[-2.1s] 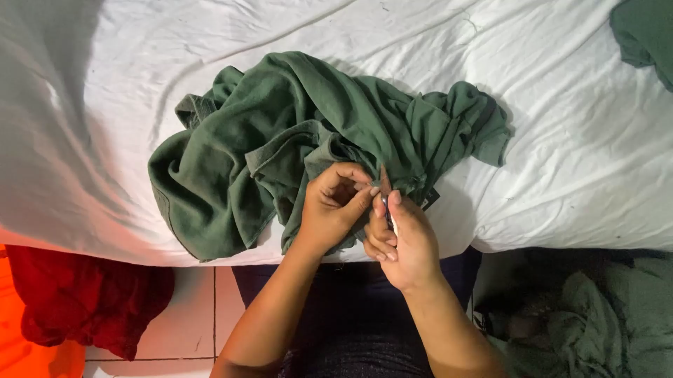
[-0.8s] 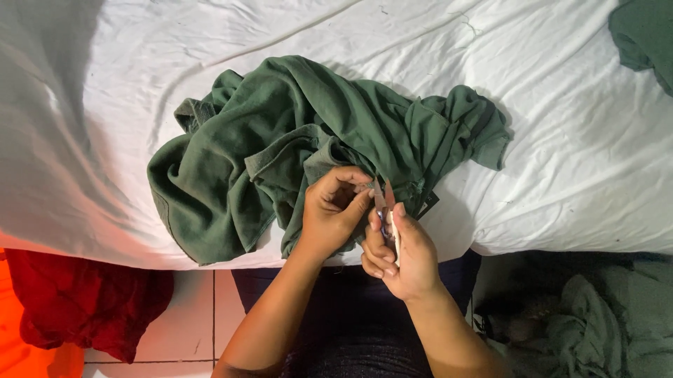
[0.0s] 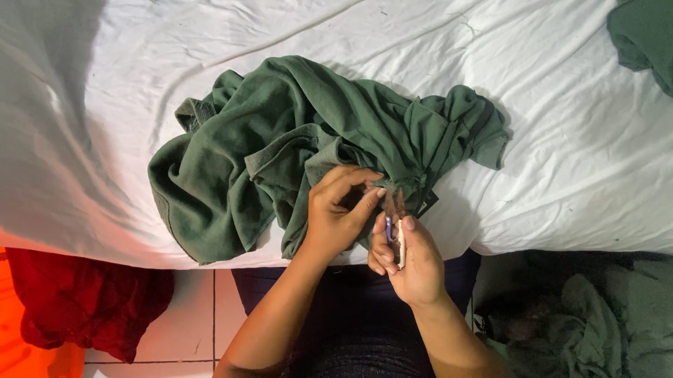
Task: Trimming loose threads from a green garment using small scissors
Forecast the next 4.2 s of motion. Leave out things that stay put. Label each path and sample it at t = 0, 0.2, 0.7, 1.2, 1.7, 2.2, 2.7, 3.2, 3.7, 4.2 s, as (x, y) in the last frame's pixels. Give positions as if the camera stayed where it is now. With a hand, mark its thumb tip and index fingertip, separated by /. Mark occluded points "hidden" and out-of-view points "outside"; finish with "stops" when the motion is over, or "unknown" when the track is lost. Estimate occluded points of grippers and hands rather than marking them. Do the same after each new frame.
small thread scissors: (395, 224) (395, 223) (394, 221) (386, 221) (383, 221) (385, 218) (384, 208) (394, 216) (429, 195) (417, 199)
left hand: (382, 186)/(379, 174) (385, 187)/(380, 174) (367, 179)/(370, 182) (368, 180)/(372, 185) (367, 180)/(370, 185) (371, 181)/(374, 186) (368, 180)/(374, 191) (359, 178)/(365, 189) (374, 176)/(376, 160) (382, 179)/(383, 176)
right hand: (408, 216)/(375, 228) (405, 217)/(374, 227) (404, 213)/(375, 224) (396, 215)/(369, 228) (390, 215)/(366, 229) (395, 208)/(368, 220) (392, 195)/(367, 212) (409, 206)/(379, 223) (403, 189)/(413, 177) (399, 193)/(400, 187)

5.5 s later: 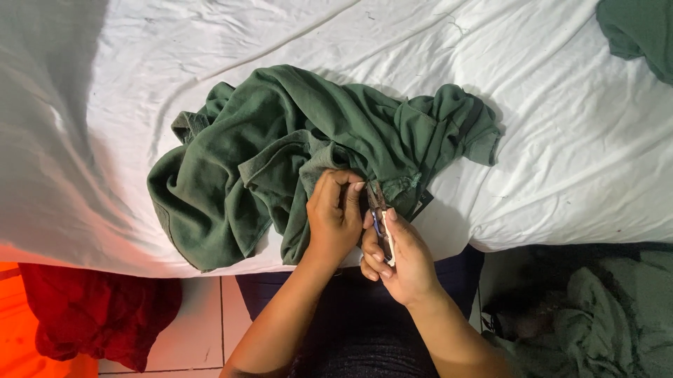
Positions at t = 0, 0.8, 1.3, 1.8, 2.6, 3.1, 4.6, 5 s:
small thread scissors: (381, 218) (376, 209) (427, 225) (403, 207) (405, 197) (389, 202) (424, 207) (423, 205)
left hand: (355, 178)/(359, 182) (358, 182)/(364, 192) (346, 179)/(362, 191) (379, 189)/(370, 173) (373, 194)/(353, 177) (368, 190)/(348, 176) (362, 192)/(351, 170) (363, 193)/(351, 170)
right hand: (391, 210)/(363, 221) (384, 201)/(366, 217) (436, 224)/(407, 215) (383, 200)/(386, 200) (382, 182)/(388, 184) (371, 186)/(379, 186) (404, 191)/(404, 201) (404, 190)/(403, 197)

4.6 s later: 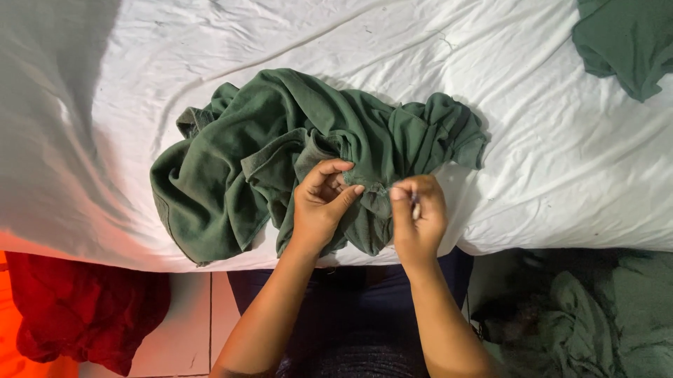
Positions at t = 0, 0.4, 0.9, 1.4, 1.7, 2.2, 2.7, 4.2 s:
small thread scissors: (415, 201) (414, 199) (380, 193) (381, 184) (371, 189) (404, 184) (393, 204) (375, 211)
left hand: (357, 189)/(347, 168) (358, 190)/(347, 167) (357, 183)/(348, 167) (361, 185)/(348, 169) (358, 189)/(352, 172) (363, 183)/(361, 170) (360, 180)/(359, 169) (351, 178)/(355, 186)
right hand: (397, 185)/(397, 195) (397, 184)/(396, 191) (371, 179)/(375, 186) (371, 171)/(374, 175) (372, 174)/(369, 179) (386, 174)/(381, 179) (401, 200)/(371, 198) (383, 200)/(357, 216)

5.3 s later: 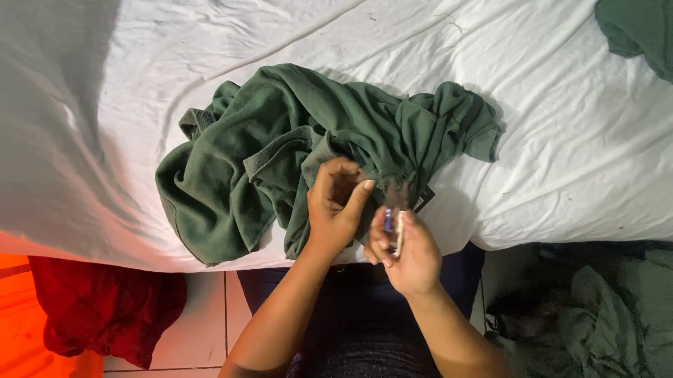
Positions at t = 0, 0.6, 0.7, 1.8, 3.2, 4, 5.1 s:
small thread scissors: (394, 218) (409, 194) (424, 185) (389, 213) (376, 207) (390, 210) (378, 216)
left hand: (369, 178)/(357, 167) (370, 182)/(365, 169) (372, 183)/(366, 169) (360, 173)/(365, 175) (356, 176)/(363, 182) (346, 173)/(363, 181) (355, 177)/(360, 180)
right hand: (408, 211)/(376, 220) (384, 179)/(382, 179) (401, 181)/(394, 185) (399, 206)/(372, 219) (383, 193)/(362, 210) (402, 203)/(372, 214) (383, 207)/(363, 224)

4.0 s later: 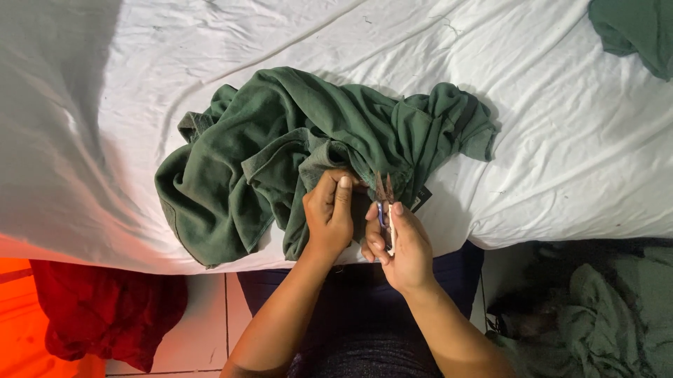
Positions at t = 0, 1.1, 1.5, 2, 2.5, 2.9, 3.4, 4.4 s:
small thread scissors: (386, 210) (373, 216) (368, 208) (364, 194) (401, 212) (396, 196) (370, 189) (396, 204)
left hand: (341, 174)/(358, 181) (350, 177)/(355, 181) (347, 177)/(352, 184) (346, 176)/(355, 182) (338, 175)/(356, 188) (361, 178)/(349, 168) (356, 179)/(348, 170) (371, 183)/(361, 169)
right hand: (398, 203)/(368, 214) (379, 207)/(359, 224) (375, 195)/(356, 212) (372, 192)/(358, 211) (413, 210)/(381, 216) (379, 186)/(378, 180) (367, 178)/(368, 176) (399, 203)/(378, 205)

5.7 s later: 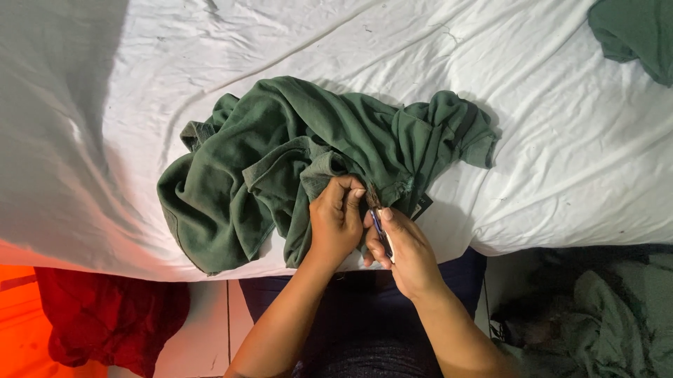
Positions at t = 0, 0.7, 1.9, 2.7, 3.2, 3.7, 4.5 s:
small thread scissors: (380, 222) (377, 213) (380, 226) (370, 210) (394, 229) (402, 216) (425, 195)
left hand: (354, 184)/(362, 192) (353, 184)/(360, 192) (351, 184)/(358, 190) (353, 185)/(359, 193) (345, 185)/(358, 195) (370, 188)/(363, 177) (365, 191)/(361, 184)
right hand: (386, 210)/(364, 223) (386, 203)/(361, 217) (388, 219)/(367, 236) (377, 205)/(360, 221) (404, 225)/(377, 233) (384, 195)/(383, 191) (407, 192)/(397, 198)

